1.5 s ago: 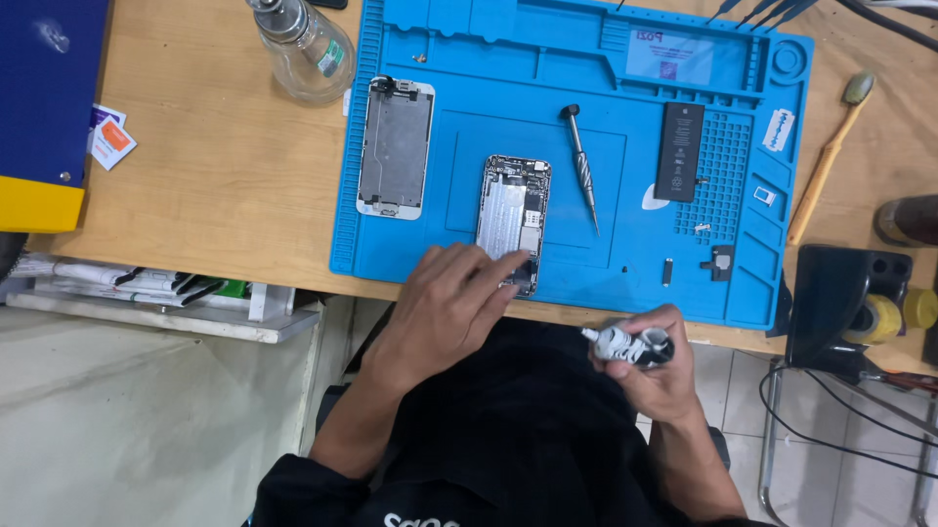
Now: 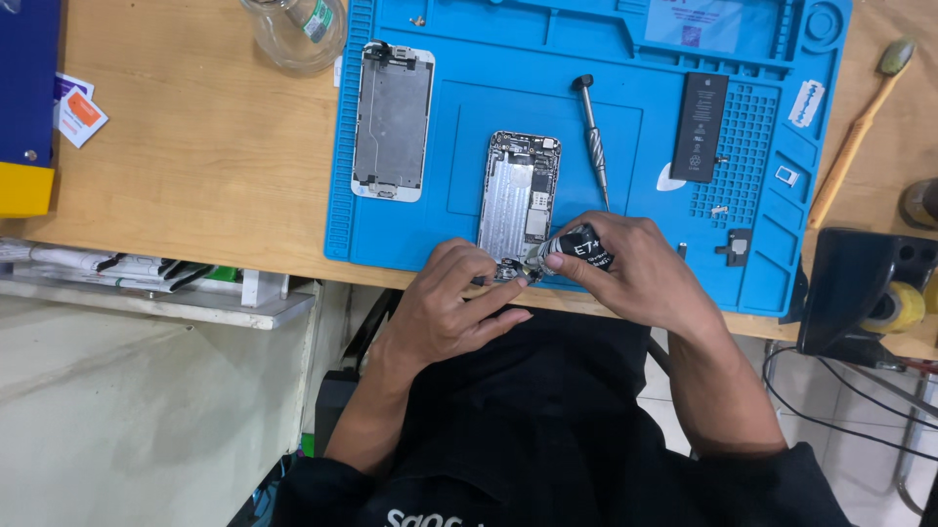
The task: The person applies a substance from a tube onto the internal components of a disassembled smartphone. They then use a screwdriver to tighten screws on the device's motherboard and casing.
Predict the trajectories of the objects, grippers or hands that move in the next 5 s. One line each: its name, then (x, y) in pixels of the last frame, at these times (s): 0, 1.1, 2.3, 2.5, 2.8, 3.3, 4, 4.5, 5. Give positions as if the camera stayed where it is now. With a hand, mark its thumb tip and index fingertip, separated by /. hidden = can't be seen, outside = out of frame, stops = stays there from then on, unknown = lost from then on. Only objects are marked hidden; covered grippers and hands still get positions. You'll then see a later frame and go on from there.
black and white glue tube: (575, 246) (584, 251) (585, 244) (588, 245) (586, 246) (584, 252) (576, 251) (578, 247) (644, 256)
right hand: (544, 254)/(551, 245) (554, 255)/(560, 248) (556, 249)/(561, 241) (559, 248)/(563, 242) (555, 249)/(561, 241) (552, 256)/(558, 245) (547, 255)/(552, 246) (548, 250)/(553, 241) (613, 268)/(649, 256)

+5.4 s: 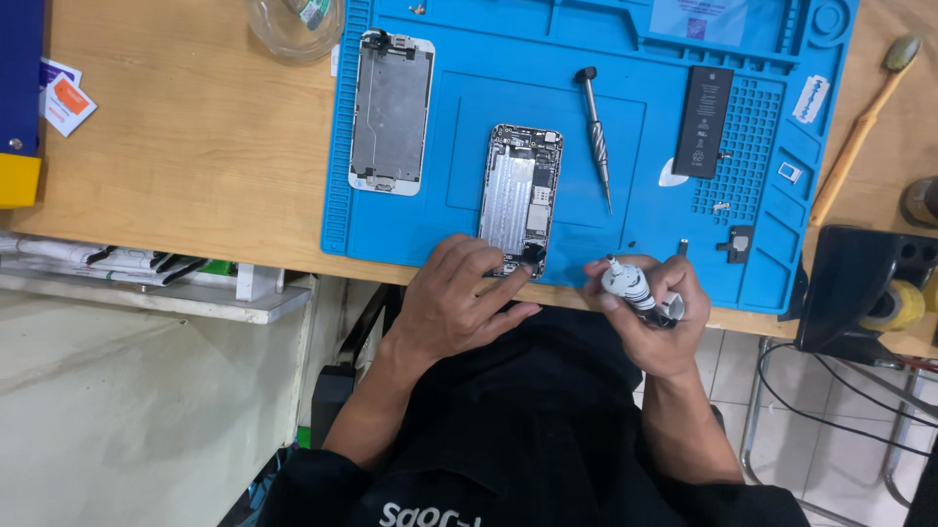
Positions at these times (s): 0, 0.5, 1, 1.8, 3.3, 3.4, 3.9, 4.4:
black and white glue tube: (640, 291) (637, 285) (639, 281) (624, 312) (610, 317) (611, 317) (609, 326) (605, 346)
left hand: (538, 302)/(527, 273) (542, 307)/(528, 273) (543, 308)/(536, 265) (546, 284)/(559, 269) (552, 284)/(560, 272) (548, 283)/(557, 274) (566, 311)/(579, 320) (565, 338)/(578, 321)
right hand: (600, 298)/(649, 301) (599, 286)/(636, 250) (598, 282)/(632, 247) (578, 324)/(605, 291) (567, 323)/(590, 293) (569, 321)/(588, 291) (569, 333)/(585, 301) (569, 347)/(579, 322)

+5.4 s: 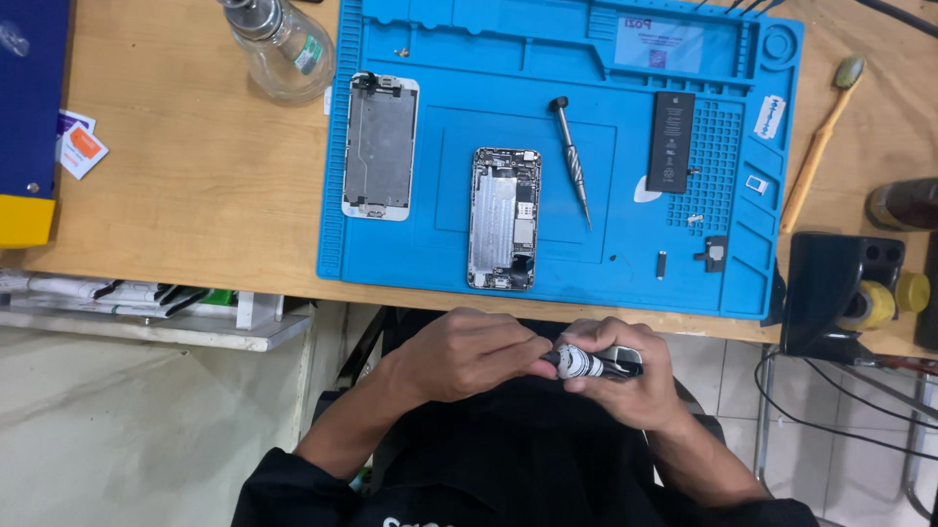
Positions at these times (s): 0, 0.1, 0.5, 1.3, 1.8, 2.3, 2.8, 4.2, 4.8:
black and white glue tube: (595, 365) (596, 363) (879, 198) (833, 185) stops
black glue tube cap: (550, 356) (549, 353) (882, 155) (845, 150) stops
left hand: (549, 367)/(548, 355) (555, 367)/(554, 347) (506, 311)/(507, 239) (525, 325)/(521, 279) (520, 323)/(512, 278) (521, 324)/(517, 272) (519, 324)/(517, 270) (532, 339)/(530, 267) (543, 334)/(536, 263)
right hand: (560, 380)/(571, 348) (582, 386)/(572, 340) (839, 195)/(894, 167) (790, 198)/(846, 168) (512, 330)/(522, 277) (501, 328)/(523, 276) (502, 328)/(524, 272) (538, 315)/(559, 283) (532, 310)/(553, 288)

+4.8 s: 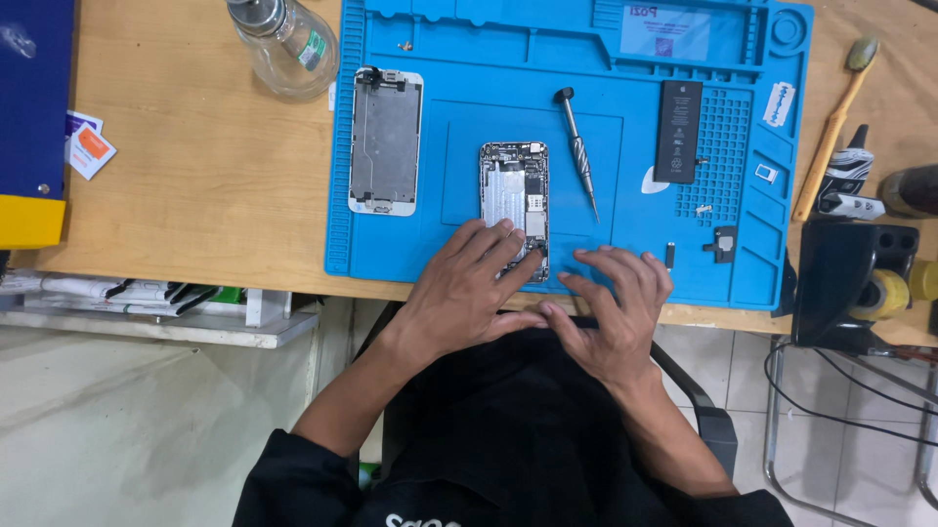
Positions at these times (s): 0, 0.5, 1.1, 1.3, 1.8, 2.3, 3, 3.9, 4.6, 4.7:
opened smartphone body: (514, 212) (514, 211) (505, 208) (500, 211) (510, 230) (516, 243) stops
left hand: (550, 326)/(543, 255) (511, 252)/(534, 231) (502, 202)/(560, 168) (500, 207)/(546, 174) (507, 271)/(519, 193) (554, 294)/(566, 233) (552, 283)/(558, 247) (553, 281)/(560, 252) stops
right hand: (539, 302)/(560, 280) (511, 295)/(559, 264) (459, 283)/(546, 228) (480, 288)/(558, 224) (551, 293)/(583, 247) (546, 299)/(562, 259) (550, 297)/(566, 261) (555, 298)/(569, 262) stops

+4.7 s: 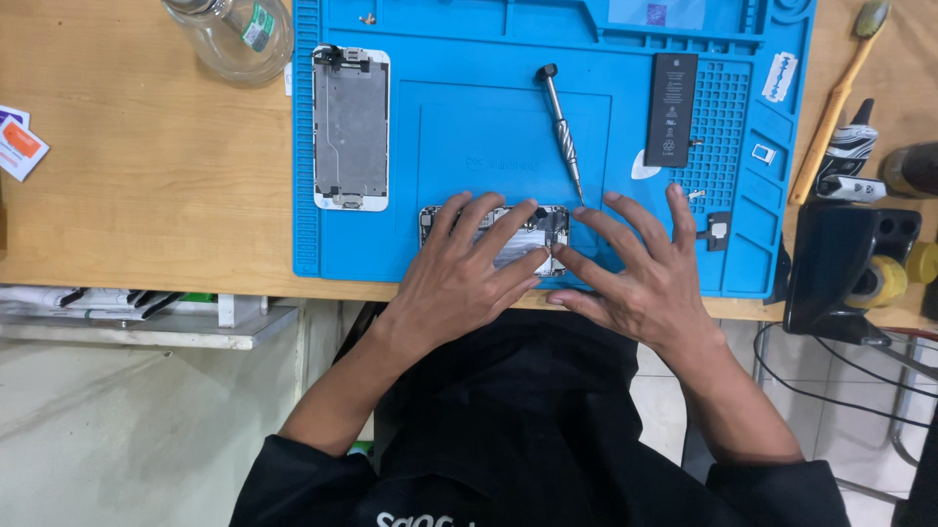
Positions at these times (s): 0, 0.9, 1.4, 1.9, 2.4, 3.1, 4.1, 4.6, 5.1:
left hand: (539, 278)/(545, 253) (539, 276)/(542, 252) (540, 274)/(540, 240) (539, 274)/(541, 234) (539, 274)/(542, 225) (537, 275)/(534, 221) (543, 274)/(535, 226) (543, 276)/(535, 221) (549, 284)/(536, 218)
right hand: (546, 293)/(559, 258) (548, 287)/(560, 254) (545, 279)/(560, 246) (538, 281)/(549, 231) (540, 275)/(553, 229) (547, 270)/(559, 231) (538, 277)/(543, 222) (544, 270)/(549, 220) (524, 285)/(550, 227)

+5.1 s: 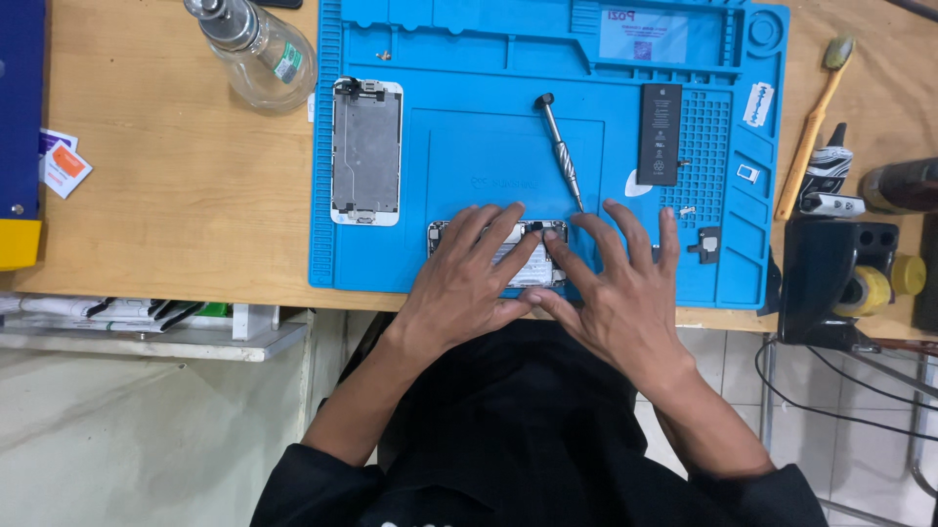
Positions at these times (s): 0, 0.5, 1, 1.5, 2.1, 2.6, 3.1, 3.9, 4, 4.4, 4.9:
opened smartphone body: (497, 255) (499, 256) (498, 256) (499, 254) (497, 255) (497, 256) (509, 255) (510, 251) (509, 251) (514, 252) (517, 250)
silver precision screwdriver: (561, 155) (561, 155) (561, 155) (561, 155) (561, 155) (561, 155) (561, 155) (570, 159) (579, 162) (801, 298) (754, 287)
left hand: (547, 294)/(535, 233) (546, 294)/(534, 242) (543, 286)/(532, 241) (547, 289)/(509, 262) (540, 289)/(513, 260) (539, 287)/(513, 263) (538, 295)/(504, 246) (527, 288)/(500, 230) (527, 288)/(500, 230) (536, 295)/(499, 230) (536, 293)/(502, 227)
right hand: (523, 293)/(548, 240) (526, 292)/(545, 241) (528, 287)/(536, 239) (534, 286)/(541, 238) (533, 300)/(545, 249) (535, 298)/(548, 245) (697, 277)/(735, 275) (584, 177)/(592, 158) (594, 182)/(601, 148) (783, 287)/(804, 284) (701, 259)/(737, 294)

